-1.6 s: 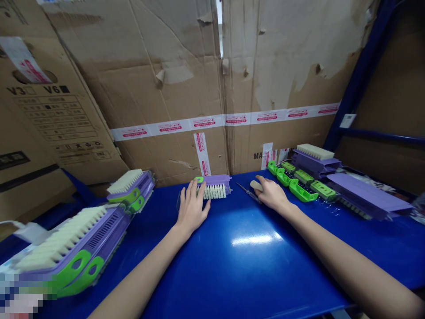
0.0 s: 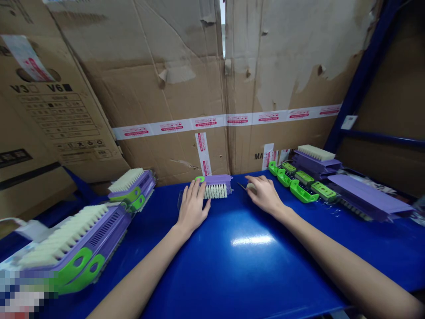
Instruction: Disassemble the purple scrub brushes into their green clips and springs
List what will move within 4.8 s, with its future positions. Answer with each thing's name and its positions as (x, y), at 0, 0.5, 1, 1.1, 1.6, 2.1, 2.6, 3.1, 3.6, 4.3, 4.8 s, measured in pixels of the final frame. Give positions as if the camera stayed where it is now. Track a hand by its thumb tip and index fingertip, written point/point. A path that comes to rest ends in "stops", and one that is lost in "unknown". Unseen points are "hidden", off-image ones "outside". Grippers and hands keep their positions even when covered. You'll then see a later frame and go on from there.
purple scrub brush: (216, 186) (216, 186) (219, 185) (218, 185) (217, 185) (216, 185) (216, 185) (216, 185) (216, 185) (217, 184) (221, 178)
green end clip: (200, 179) (200, 179) (201, 179) (201, 179) (201, 180) (201, 180) (201, 180) (201, 180) (201, 180) (203, 181) (218, 186)
small cream brush insert: (252, 187) (252, 187) (252, 187) (252, 187) (252, 185) (252, 185) (257, 185) (255, 185) (254, 185) (251, 174) (230, 186)
left hand: (208, 199)/(206, 182) (208, 199)/(208, 183) (209, 199)/(207, 184) (209, 199)/(207, 184) (207, 198)/(205, 183) (206, 198)/(203, 182) (204, 198)/(199, 182) (203, 198)/(199, 182) (191, 200)/(181, 192) (205, 208)/(202, 205) (221, 214)/(226, 201)
right hand: (248, 188)/(245, 178) (235, 192)/(233, 182) (234, 190)/(232, 183) (234, 190)/(233, 183) (252, 185)/(252, 182) (253, 185)/(253, 182) (260, 181)/(260, 178) (255, 184)/(255, 181) (254, 185)/(256, 183) (249, 176)/(251, 170) (228, 190)/(229, 184)

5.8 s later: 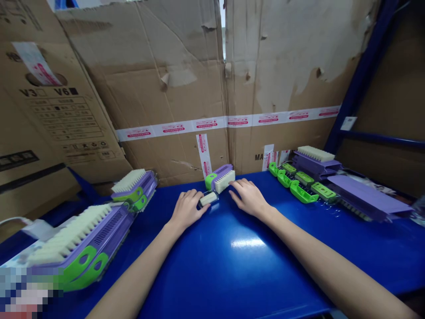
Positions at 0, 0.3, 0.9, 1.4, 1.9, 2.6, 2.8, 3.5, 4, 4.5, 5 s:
purple scrub brush: (222, 177) (223, 178) (223, 178) (227, 179) (225, 181) (227, 190) (224, 188) (224, 191) (224, 192) (223, 194) (218, 190)
green end clip: (211, 181) (210, 173) (211, 174) (221, 184) (233, 190) (240, 199) (236, 196) (236, 199) (237, 199) (237, 200) (238, 187)
small cream brush insert: (209, 199) (196, 193) (191, 191) (187, 190) stops
left hand: (208, 204)/(203, 200) (195, 196)/(190, 193) (205, 196)/(200, 181) (224, 191)/(222, 175) (232, 203)/(230, 182) (217, 201)/(216, 178) (215, 201)/(214, 179) (220, 203)/(215, 182) (219, 202)/(215, 182) (217, 205)/(218, 183) (215, 202)/(211, 180)
right hand: (230, 191)/(228, 185) (226, 197)/(221, 181) (232, 193)/(227, 178) (234, 190)/(232, 176) (229, 189)/(231, 176) (238, 180)/(235, 177) (231, 189)/(233, 175) (232, 201)/(228, 177) (235, 202)/(228, 176) (235, 206)/(226, 181) (233, 199)/(231, 179)

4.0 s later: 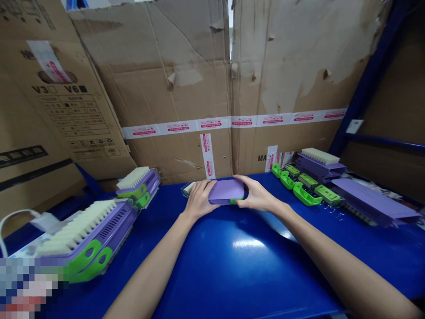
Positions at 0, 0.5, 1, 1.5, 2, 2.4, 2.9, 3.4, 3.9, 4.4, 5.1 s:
purple scrub brush: (226, 191) (225, 194) (221, 189) (219, 187) (218, 184) (217, 185) (210, 183) (213, 182) (214, 178) stops
green end clip: (239, 199) (240, 200) (240, 187) (247, 184) (238, 190) stops
small green plate: hidden hidden hidden hidden hidden hidden (230, 177) (227, 176) (221, 185) (216, 186) (225, 187)
metal coil spring: hidden hidden hidden hidden hidden (238, 183) (247, 176) (246, 175) (240, 179) (232, 187) (244, 211)
left hand: (221, 202)/(217, 181) (219, 204)/(220, 182) (218, 201)/(214, 179) (216, 197)/(211, 179) (214, 194)/(208, 177) (215, 196)/(207, 178) (217, 191)/(200, 178) (221, 191)/(208, 180) (209, 189)/(206, 178) (216, 192)/(220, 182) (224, 198)/(229, 188)
right hand: (237, 202)/(231, 176) (237, 205)/(229, 181) (235, 199)/(234, 179) (240, 188)/(246, 171) (236, 189)/(237, 180) (236, 187)/(239, 177) (259, 174)/(262, 169) (261, 172)/(264, 169) (255, 176)/(257, 171) (245, 183)/(244, 180) (223, 197)/(228, 201)

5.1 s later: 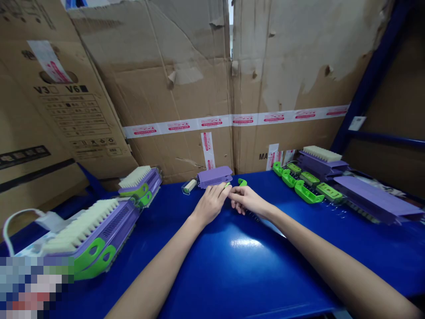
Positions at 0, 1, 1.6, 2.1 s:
small green plate: (226, 185) (222, 192) (198, 181) (192, 182)
metal coil spring: (246, 209) (230, 200) (231, 189) (231, 192)
left hand: (225, 197)/(231, 186) (228, 188)/(228, 192) (202, 179)/(197, 174) (192, 184)/(193, 181)
right hand: (224, 195)/(229, 199) (228, 195)/(230, 208) (230, 192)/(228, 187) (229, 196)/(227, 191)

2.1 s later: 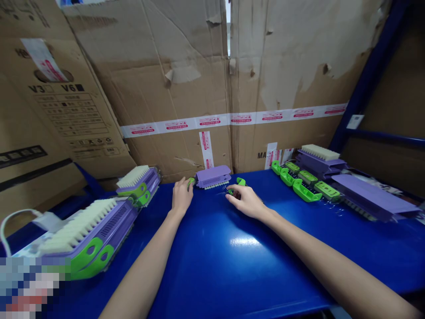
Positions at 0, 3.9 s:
metal coil spring: (229, 191) (239, 203)
left hand: (191, 183)/(191, 180) (224, 201)/(228, 196)
right hand: (227, 195)/(225, 190) (321, 211)/(323, 201)

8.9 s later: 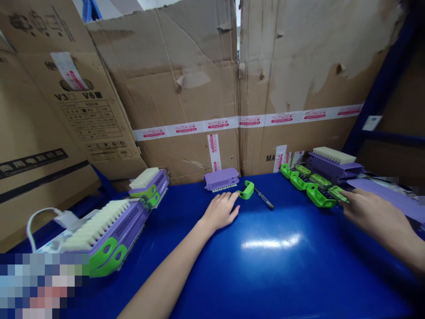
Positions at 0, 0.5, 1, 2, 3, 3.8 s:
green end clip: (247, 191) (247, 191) (247, 191) (247, 191) (247, 191) (243, 209)
left hand: (238, 207)/(239, 195) (237, 207)/(239, 195) (238, 207)/(239, 195) (237, 207)/(240, 196) (237, 207)/(240, 195) (214, 187)/(212, 188)

